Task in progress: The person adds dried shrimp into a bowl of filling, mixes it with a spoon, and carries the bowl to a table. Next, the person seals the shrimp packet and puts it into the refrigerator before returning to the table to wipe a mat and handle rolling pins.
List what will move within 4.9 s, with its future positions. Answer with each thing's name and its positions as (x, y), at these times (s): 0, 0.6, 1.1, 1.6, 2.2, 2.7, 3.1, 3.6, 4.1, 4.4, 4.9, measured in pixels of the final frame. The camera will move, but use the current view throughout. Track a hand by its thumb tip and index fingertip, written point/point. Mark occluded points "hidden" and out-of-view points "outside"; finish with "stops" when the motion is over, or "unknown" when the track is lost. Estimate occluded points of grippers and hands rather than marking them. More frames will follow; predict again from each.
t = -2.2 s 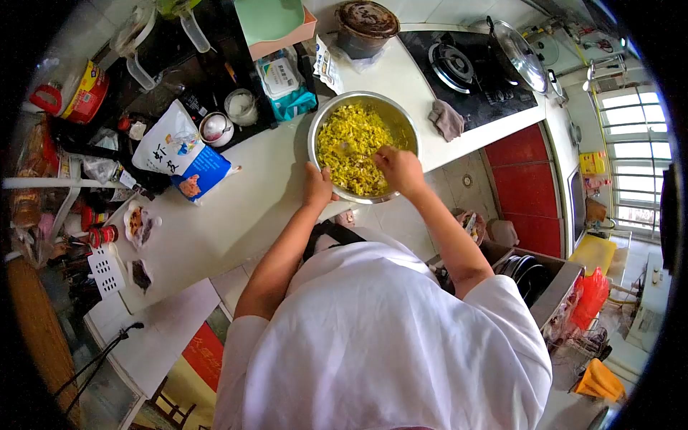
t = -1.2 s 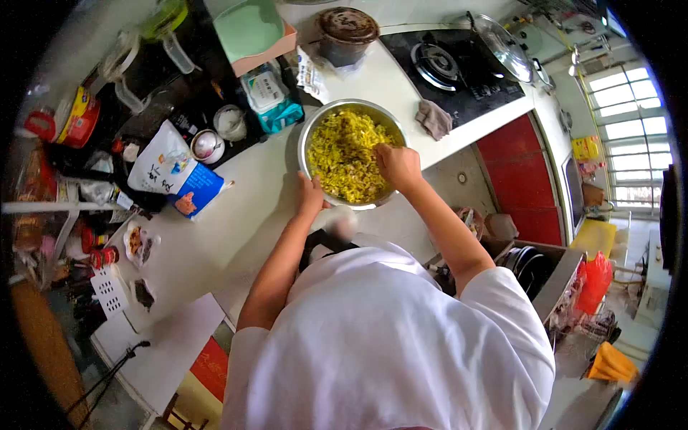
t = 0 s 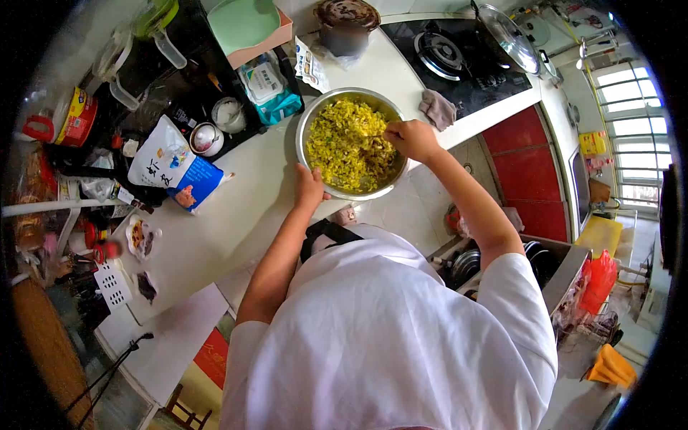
metal spoon: (381, 135) (366, 105) (383, 120) (388, 124) (363, 146) (362, 144) (356, 117) (340, 121) (384, 129) (370, 142) (359, 151)
left hand: (319, 168)/(296, 164) (319, 169)/(307, 169) (319, 168)/(311, 171) (319, 167)/(310, 171) (319, 169)/(302, 167) (319, 168)/(310, 171) stops
right hand: (388, 139)/(389, 137) (370, 112)/(366, 108) (393, 129)/(390, 123) (402, 136)/(402, 131) (372, 149)/(371, 149) (372, 152)/(371, 150) (369, 121)/(367, 120) (354, 127)/(346, 123) (393, 130)/(391, 127) (381, 150)/(379, 146) (371, 164)/(370, 157)

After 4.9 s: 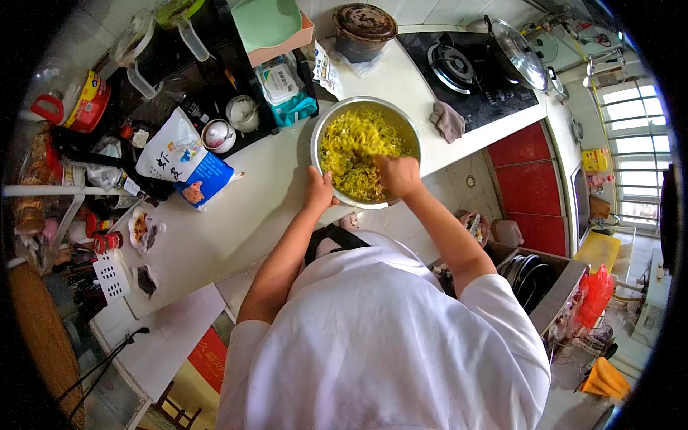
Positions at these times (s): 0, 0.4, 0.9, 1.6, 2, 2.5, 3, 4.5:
metal spoon: (371, 158) (394, 126) (412, 156) (393, 181) (383, 151) (359, 154) (372, 153) (385, 147)
left hand: (329, 171)/(320, 172) (329, 172)/(311, 167) (329, 172)/(319, 173) (329, 171)/(308, 164) (329, 171)/(319, 173) (330, 172)/(310, 166) stops
right hand: (383, 171)/(382, 165) (399, 134)/(399, 132) (416, 157)/(417, 155) (394, 183)/(396, 181) (389, 155)/(388, 155) (371, 159)/(372, 159) (382, 159)/(386, 161) (389, 150)/(393, 151)

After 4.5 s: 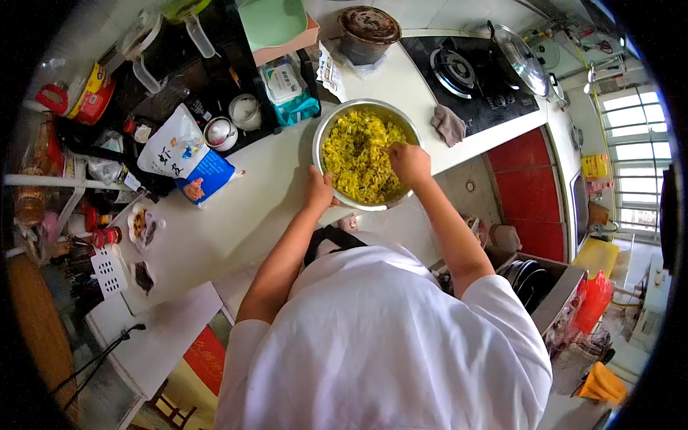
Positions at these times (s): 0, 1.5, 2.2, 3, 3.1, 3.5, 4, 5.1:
metal spoon: (386, 149) (388, 152) (398, 167) (380, 204) (387, 196) (390, 178) (402, 159) (390, 131)
right hand: (390, 152)/(394, 154) (398, 159)/(399, 159) (410, 169)/(412, 169) (396, 201)/(392, 198) (399, 196)/(395, 194) (415, 175)/(409, 172) (420, 158)/(418, 156) (406, 137)/(401, 132)

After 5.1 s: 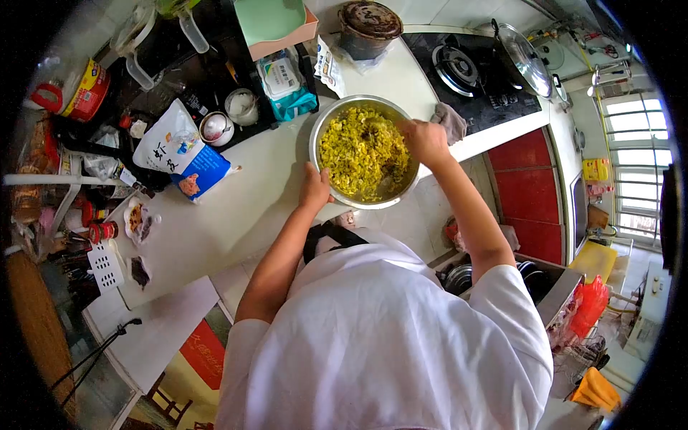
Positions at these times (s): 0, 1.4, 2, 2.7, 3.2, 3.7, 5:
metal spoon: (388, 128) (408, 150) (412, 165) (379, 158) (347, 178) (362, 183) (372, 178)
left hand: (327, 168)/(308, 165) (326, 168)/(314, 168) (326, 168)/(315, 168) (326, 169)/(311, 163) (326, 169)/(308, 162) (327, 169)/(309, 164) (332, 168)/(323, 159)
right hand: (405, 135)/(400, 130) (409, 146)/(411, 148) (418, 164)/(421, 166) (387, 158)/(393, 163) (358, 183)/(358, 177) (377, 188)/(369, 182) (378, 189)/(383, 186)

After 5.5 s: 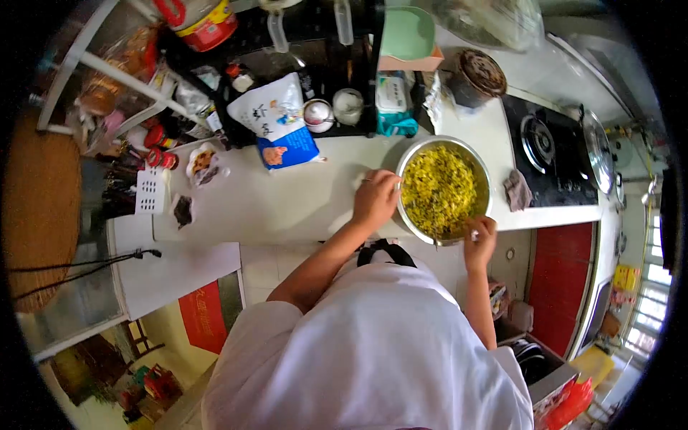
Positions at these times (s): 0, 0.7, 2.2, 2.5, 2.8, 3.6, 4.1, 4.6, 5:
steel bowl of yellow filling: (443, 189) (450, 190) (429, 192) (437, 196) (441, 199) (455, 193) (511, 219) (470, 199) (459, 181)
metal spoon: (449, 234) (440, 226) (483, 172) (483, 169) (487, 175) (492, 186) (514, 210) (489, 200) (484, 200)
white and blue dried shrimp packet: (276, 123) (281, 125) (485, 307) (476, 298) (487, 311) (477, 323) (489, 341) (455, 389) (390, 429)
left hand: (397, 193)/(399, 181) (258, 106)/(248, 100) (548, 324)/(540, 326) (522, 315)/(520, 314) (529, 323)/(532, 322) (507, 335)/(507, 335) (509, 353)/(511, 351) (474, 405)/(474, 404) outside
right hand: (469, 227)/(471, 220) (456, 228)/(458, 228) (485, 162)/(486, 162) (483, 161)/(481, 160) (487, 163)/(489, 160) (498, 172)/(503, 168) (521, 196)/(526, 191) (501, 190)/(503, 186) (503, 194)/(498, 190)

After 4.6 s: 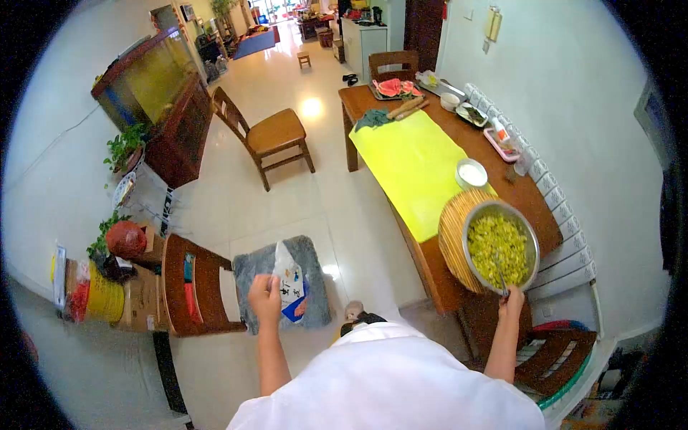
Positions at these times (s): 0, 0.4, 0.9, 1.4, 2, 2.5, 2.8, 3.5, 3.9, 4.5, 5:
steel bowl of yellow filling: (500, 246) (505, 245) (494, 213) (494, 213) hidden hidden hidden hidden hidden hidden hidden
white and blue dried shrimp packet: (289, 283) (290, 187) (302, 152) (274, 114) (196, 113) (184, 104) (186, 95) (216, 62) (233, 53) (253, 35) (269, 29)
left hand: (275, 278)/(273, 281) (282, 186)/(280, 189) (297, 147)/(295, 149) (264, 115)/(262, 117) (192, 114)/(190, 117) (179, 107)/(178, 106) (184, 96)/(183, 94) (214, 65)/(216, 61) (233, 54)/(233, 53) (252, 34)/(251, 34) (268, 28)/(268, 28)
right hand: (510, 283)/(513, 288) (510, 280)/(509, 284) (513, 171)/(518, 171) (396, 115)/(396, 112) (226, 80)/(224, 83) (191, 98)/(189, 91) (191, 92)/(191, 89) (219, 61)/(218, 60) (236, 51)/(236, 50) (256, 34)/(256, 34) (271, 28)/(272, 28)

